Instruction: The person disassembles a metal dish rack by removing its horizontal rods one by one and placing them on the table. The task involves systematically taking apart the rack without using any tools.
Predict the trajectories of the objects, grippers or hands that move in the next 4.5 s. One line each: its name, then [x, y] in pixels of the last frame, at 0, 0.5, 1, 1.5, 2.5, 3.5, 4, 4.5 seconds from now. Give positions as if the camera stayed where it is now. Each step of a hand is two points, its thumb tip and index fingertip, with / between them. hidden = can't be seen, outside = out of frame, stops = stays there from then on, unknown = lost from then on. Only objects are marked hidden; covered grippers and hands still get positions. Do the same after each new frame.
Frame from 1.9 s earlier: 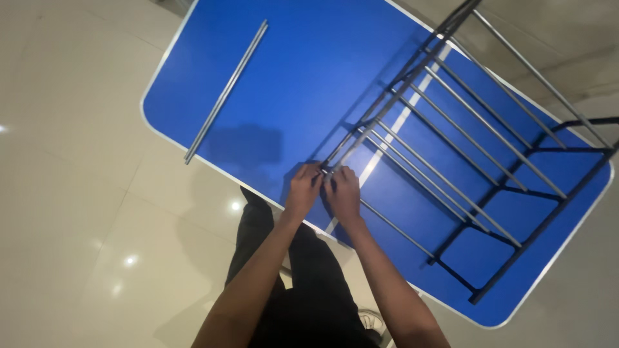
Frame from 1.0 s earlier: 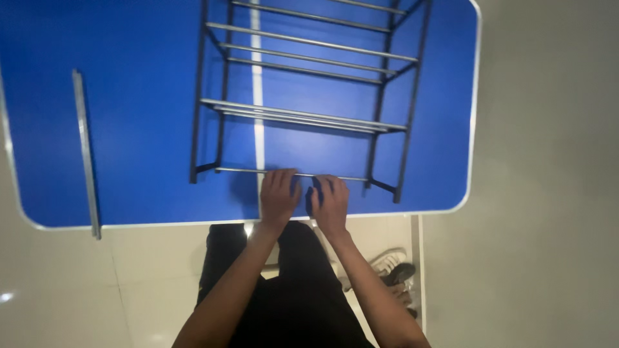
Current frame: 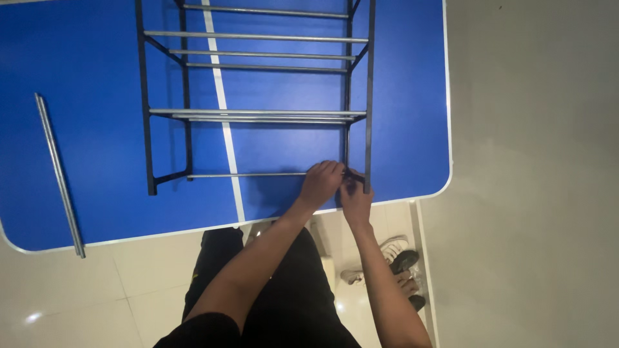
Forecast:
silver metal rod: [266, 175] [262, 178] [256, 192] [224, 205] [113, 271] [44, 197] [50, 197] [53, 194]
left hand: [340, 175]/[340, 172] [341, 175]/[335, 172] [328, 177]/[324, 176] [280, 189]/[274, 187] [146, 247]/[140, 246] [74, 206]/[72, 199] [77, 203]/[74, 195] [82, 203]/[79, 196]
right hand: [343, 181]/[350, 168] [344, 181]/[349, 170] [336, 183]/[340, 175] [311, 176]/[309, 171] [158, 221]/[148, 219] [97, 206]/[82, 191] stops

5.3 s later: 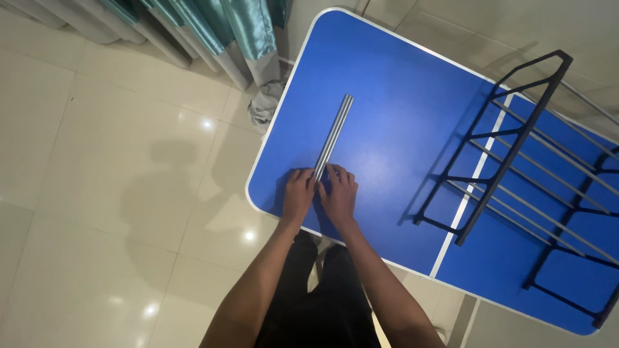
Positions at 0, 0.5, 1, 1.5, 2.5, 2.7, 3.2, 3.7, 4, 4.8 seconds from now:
silver metal rod: [320, 163] [319, 163] [316, 163] [303, 143] stops
silver metal rod: [561, 227] [561, 227] [561, 227] [561, 227] [561, 227] [510, 210] [512, 212] [511, 213] [511, 213] [485, 201]
left hand: [313, 178]/[313, 169] [313, 178]/[313, 169] [314, 177]/[311, 168] [333, 186]/[332, 173] [448, 171]/[455, 145] [449, 169]/[458, 144] [457, 167]/[465, 146] [455, 169]/[463, 147] [459, 171]/[463, 150] [562, 236]/[576, 226]
right hand: [320, 185]/[328, 163] [319, 185]/[327, 163] [324, 187]/[331, 165] [344, 196]/[353, 173] [467, 176]/[475, 161] [470, 173]/[470, 164] [457, 164]/[458, 156] [457, 164]/[460, 164] [462, 167]/[466, 162] [578, 245]/[589, 234]

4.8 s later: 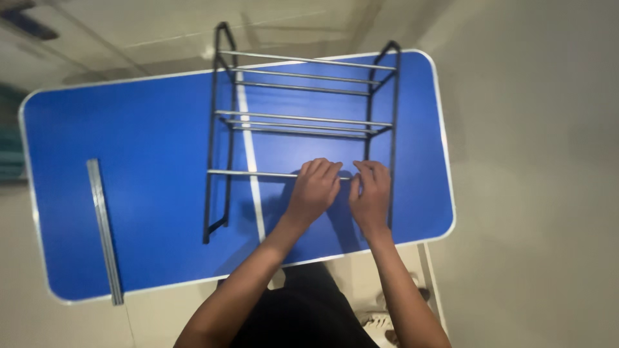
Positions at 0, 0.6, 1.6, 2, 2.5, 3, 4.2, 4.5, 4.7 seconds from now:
silver metal rod: [298, 176] [309, 169] [290, 172] [244, 191] [156, 245] [98, 292] [100, 253] [103, 251] [105, 251]
left hand: [338, 179]/[340, 164] [387, 174]/[386, 173] [365, 174]/[360, 172] [305, 182]/[302, 181] [220, 214]/[214, 213] [137, 268]/[129, 265] [115, 254]/[115, 245] [117, 256]/[113, 246] [120, 257]/[114, 246]
right hand: [357, 176]/[355, 163] [400, 170]/[399, 160] [377, 175]/[379, 168] [325, 181]/[325, 173] [226, 214]/[219, 208] [148, 257]/[139, 254] [139, 250]/[138, 222] [136, 251]/[129, 226] [133, 251]/[128, 225]

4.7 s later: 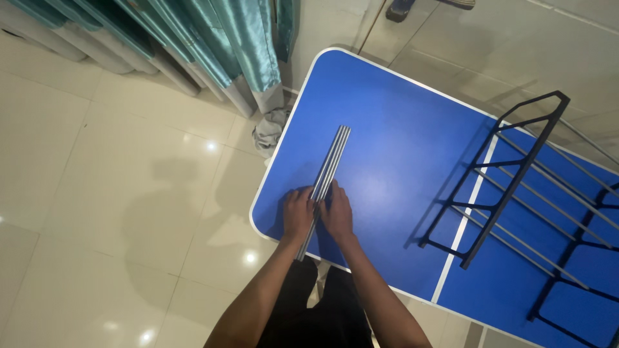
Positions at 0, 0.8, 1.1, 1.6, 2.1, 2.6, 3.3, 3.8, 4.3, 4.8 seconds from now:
silver metal rod: [317, 190] [318, 190] [316, 190] [315, 167] stops
silver metal rod: [531, 247] [531, 247] [531, 247] [531, 247] [531, 247] [504, 245] [500, 248] [503, 249] [505, 244] [509, 234]
left hand: [311, 200]/[312, 187] [315, 202]/[315, 188] [314, 203]/[314, 189] [366, 214]/[370, 196] [438, 202]/[448, 184] [446, 198]/[455, 190] [449, 201]/[449, 195] [443, 195]/[453, 188] [459, 199]/[466, 188] [550, 261]/[561, 250]
right hand: [321, 202]/[335, 178] [324, 203]/[338, 179] [331, 210]/[342, 185] [381, 220]/[400, 197] [489, 225]/[505, 210] [455, 206]/[457, 197] [450, 203]/[455, 204] [449, 207]/[455, 201] [475, 219]/[484, 208] [560, 261]/[573, 252]

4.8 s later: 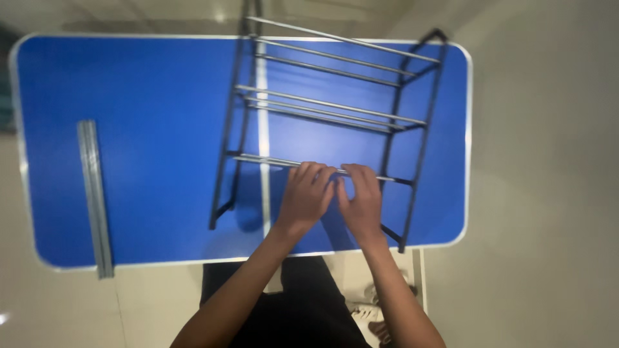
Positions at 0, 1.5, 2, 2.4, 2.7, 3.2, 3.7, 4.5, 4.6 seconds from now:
silver metal rod: [317, 167] [332, 177] [370, 174] [346, 166] [311, 170] [209, 224] [109, 266] [90, 234] [91, 232]
left hand: [333, 184]/[334, 169] [397, 176]/[393, 173] [412, 187]/[411, 178] [401, 185]/[399, 178] [358, 178]/[355, 171] [241, 205]/[236, 200] [151, 245]/[145, 240] [128, 229]/[126, 222] [127, 228]/[125, 221]
right hand: [340, 179]/[344, 165] [431, 177]/[432, 166] [455, 188]/[458, 180] [426, 187]/[427, 181] [394, 181]/[391, 172] [274, 190]/[265, 184] [169, 223]/[154, 221] [163, 210]/[162, 194] [159, 211]/[156, 194]

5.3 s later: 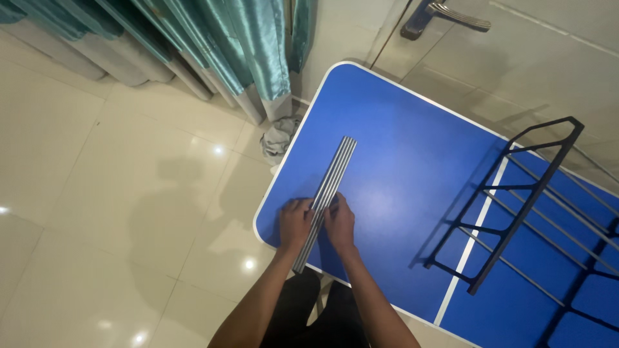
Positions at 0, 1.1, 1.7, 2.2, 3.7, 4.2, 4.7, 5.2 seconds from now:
silver metal rod: [315, 201] [323, 179] stops
silver metal rod: [512, 268] [512, 268] [512, 268] [512, 268] [488, 254] [486, 253] [492, 252] [509, 246]
left hand: [312, 211]/[312, 200] [331, 217]/[328, 200] [373, 228]/[376, 214] [419, 210]/[418, 197] [422, 212]/[419, 207] [421, 212]/[418, 208] [411, 209]/[415, 201] [432, 215]/[437, 206]
right hand: [326, 209]/[336, 191] [345, 218]/[355, 199] [379, 257]/[382, 242] [443, 234]/[446, 226] [428, 217]/[433, 210] [426, 219]/[432, 213] [432, 222]/[439, 211] [448, 234]/[458, 222]

